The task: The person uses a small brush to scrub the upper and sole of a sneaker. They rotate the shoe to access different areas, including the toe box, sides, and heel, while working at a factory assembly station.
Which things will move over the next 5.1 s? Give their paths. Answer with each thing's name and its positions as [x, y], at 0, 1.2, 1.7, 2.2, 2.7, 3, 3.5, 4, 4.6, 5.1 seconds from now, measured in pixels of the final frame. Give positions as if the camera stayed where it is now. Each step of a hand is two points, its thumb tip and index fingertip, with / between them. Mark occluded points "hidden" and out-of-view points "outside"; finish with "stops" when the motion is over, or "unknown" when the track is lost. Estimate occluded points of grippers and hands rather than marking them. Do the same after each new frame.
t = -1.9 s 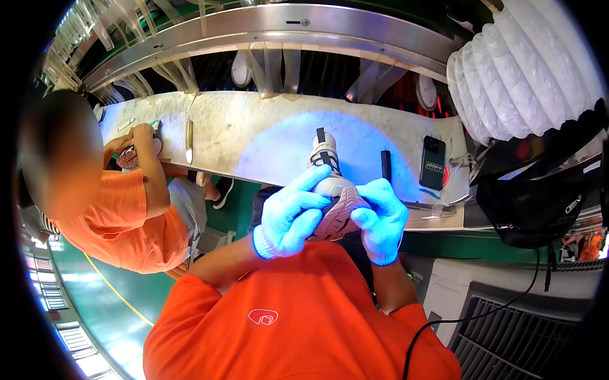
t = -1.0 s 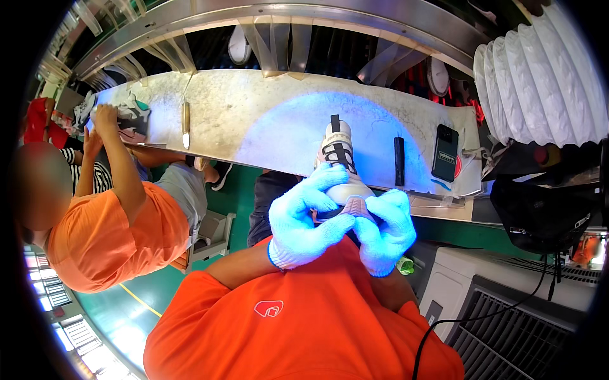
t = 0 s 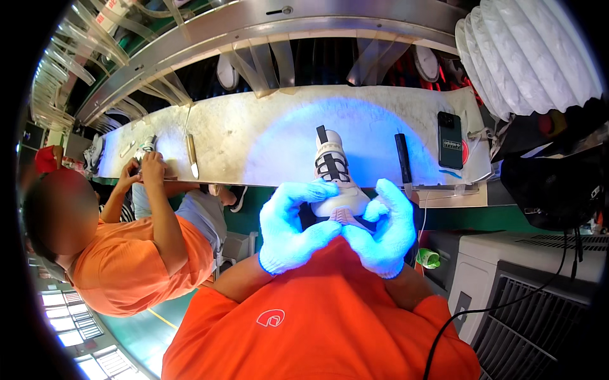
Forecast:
white and black sneaker with pink sole: [336, 180] [331, 180] [327, 180] [330, 173] [326, 176] [312, 182] [311, 178] [307, 172] [299, 170] [315, 171]
left hand: [337, 228]/[321, 195] [326, 230]/[324, 190] [313, 220]/[312, 194] [317, 225]/[313, 182] [319, 224]/[311, 186] [296, 211]/[288, 175] [296, 210]/[288, 176] [291, 207]/[283, 172] [282, 202]/[275, 174] [306, 210]/[300, 168]
right hand: [340, 222]/[369, 187] [313, 226]/[345, 179] [305, 226]/[325, 189] [306, 217]/[332, 180] [294, 217]/[324, 184] [300, 222]/[328, 190] [299, 220]/[322, 190] [296, 212]/[318, 179] [282, 212]/[295, 177] [303, 209]/[329, 181]

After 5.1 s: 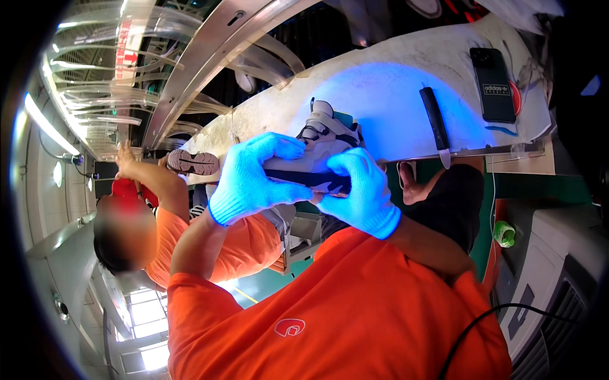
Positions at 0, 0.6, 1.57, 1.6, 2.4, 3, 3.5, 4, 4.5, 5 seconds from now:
white and black sneaker with pink sole: [316, 155] [312, 151] [306, 147] [307, 146] [305, 150] [305, 157] [306, 155] [310, 149] [309, 148] [309, 155]
left hand: [308, 197]/[295, 156] [296, 197]/[287, 156] [304, 179]/[294, 133] [306, 178]/[296, 134] [270, 133]/[278, 130] [284, 196]/[297, 133] [288, 191]/[296, 131] [301, 178]/[292, 138] [283, 161]/[280, 135] [296, 186]/[297, 140]
right hand: [316, 195]/[332, 163] [315, 192]/[333, 166] [307, 176]/[324, 144] [308, 176]/[326, 144] [322, 180]/[337, 162] [324, 183]/[335, 167] [325, 184]/[337, 166] [330, 196]/[351, 181] [329, 182]/[343, 163] [326, 187]/[335, 169]

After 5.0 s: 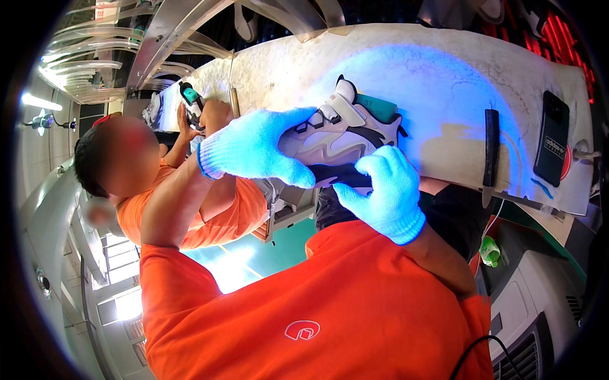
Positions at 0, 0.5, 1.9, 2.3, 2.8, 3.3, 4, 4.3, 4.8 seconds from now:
white and black sneaker with pink sole: [328, 142] [332, 145] [341, 137] [344, 134] [405, 147] [430, 140] [343, 200] [320, 202] [342, 208]
left hand: [308, 183]/[313, 115] [317, 177]/[317, 130] [349, 165]/[314, 117] [347, 169]/[330, 137] [382, 172]/[372, 98] [409, 193]/[403, 161] [356, 257]/[333, 222] [321, 282]/[303, 254] [332, 287]/[336, 279]
right hand: [341, 185]/[360, 170] [341, 187]/[357, 172] [343, 178]/[365, 150] [353, 168]/[374, 137] [427, 164]/[436, 141] [436, 177]/[446, 158] [310, 270]/[336, 211] [281, 283]/[305, 224] [305, 307]/[330, 237]

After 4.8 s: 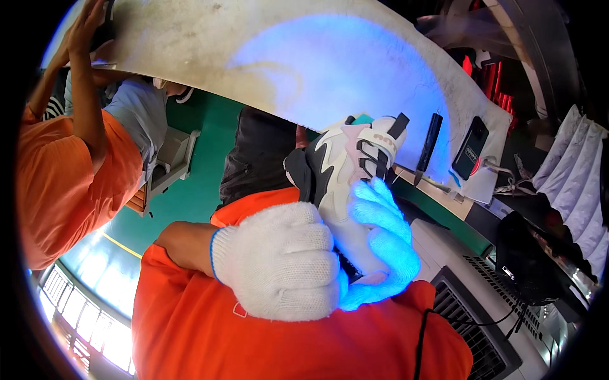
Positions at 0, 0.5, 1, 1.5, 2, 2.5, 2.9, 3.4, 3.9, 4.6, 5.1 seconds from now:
white and black sneaker with pink sole: [344, 190] [372, 191] [369, 194] [358, 172] [360, 181] [385, 173] [365, 115] [367, 109] [348, 122] [359, 127] [362, 127]
left hand: [329, 277]/[344, 269] [356, 261]/[363, 248] [356, 267]/[379, 238] [367, 273]/[379, 239] [331, 228]/[320, 185] [374, 236]/[368, 210] [371, 184]/[387, 158] [356, 179]/[375, 148] [303, 155]/[313, 120] [335, 161]/[345, 135] [348, 164]/[362, 130]
right hand: [327, 310]/[371, 230] [357, 296]/[396, 245] [357, 280]/[386, 253] [350, 274]/[384, 249] [344, 253]/[356, 234] [371, 237]/[381, 252] [375, 207]/[392, 166] [353, 176]/[380, 141] [355, 174]/[380, 134] [356, 175]/[382, 135] [361, 167]/[384, 128]

